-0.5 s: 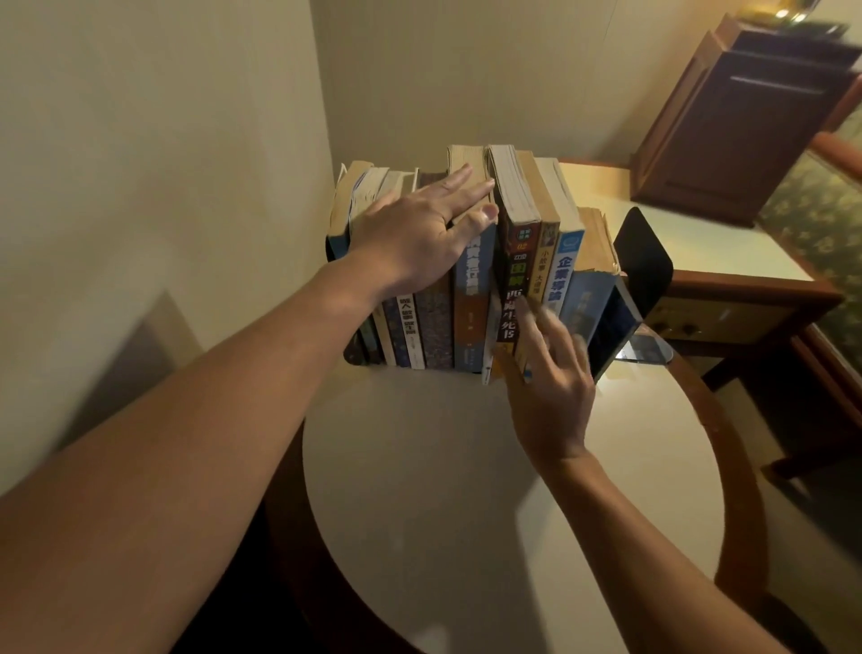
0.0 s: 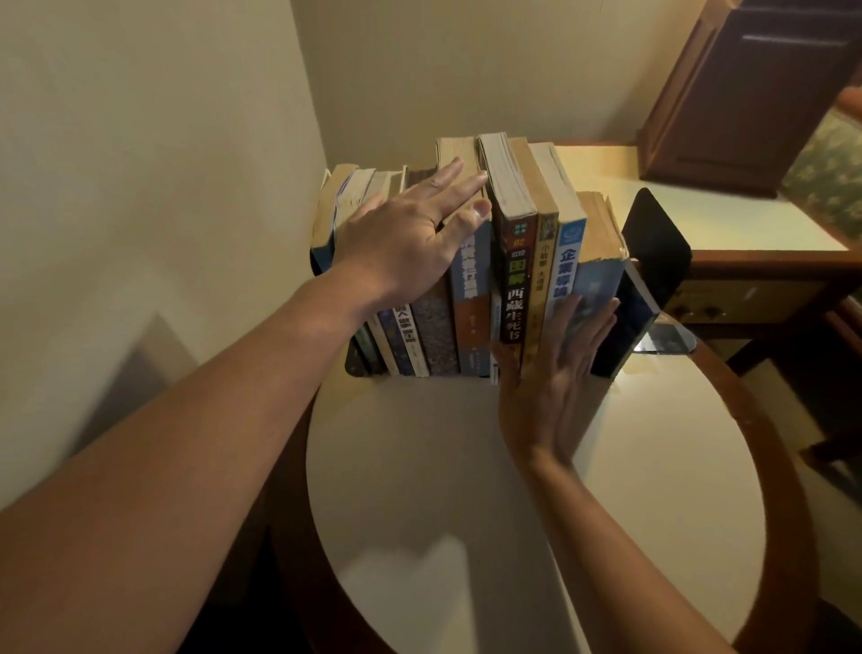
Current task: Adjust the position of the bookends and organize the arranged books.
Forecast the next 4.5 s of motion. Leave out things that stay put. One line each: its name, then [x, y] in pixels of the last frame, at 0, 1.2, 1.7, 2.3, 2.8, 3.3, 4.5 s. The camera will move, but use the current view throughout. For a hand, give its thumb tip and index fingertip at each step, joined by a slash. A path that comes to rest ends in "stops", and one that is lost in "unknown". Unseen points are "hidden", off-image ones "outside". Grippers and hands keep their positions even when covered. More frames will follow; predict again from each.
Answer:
thin dark-covered book: [626, 320] [626, 320] [626, 320] [626, 320] [626, 320] [622, 314] [599, 314]
left hand: [480, 199]/[487, 166] [486, 195]/[494, 165] [551, 149]/[533, 115] [589, 184]/[573, 156] [587, 183]/[569, 156] stops
right hand: [500, 330]/[590, 293] [492, 355]/[580, 305] [507, 353]/[588, 334] [545, 319]/[590, 324] [568, 348]/[604, 320] [623, 341]/[652, 329] [577, 353]/[621, 321]

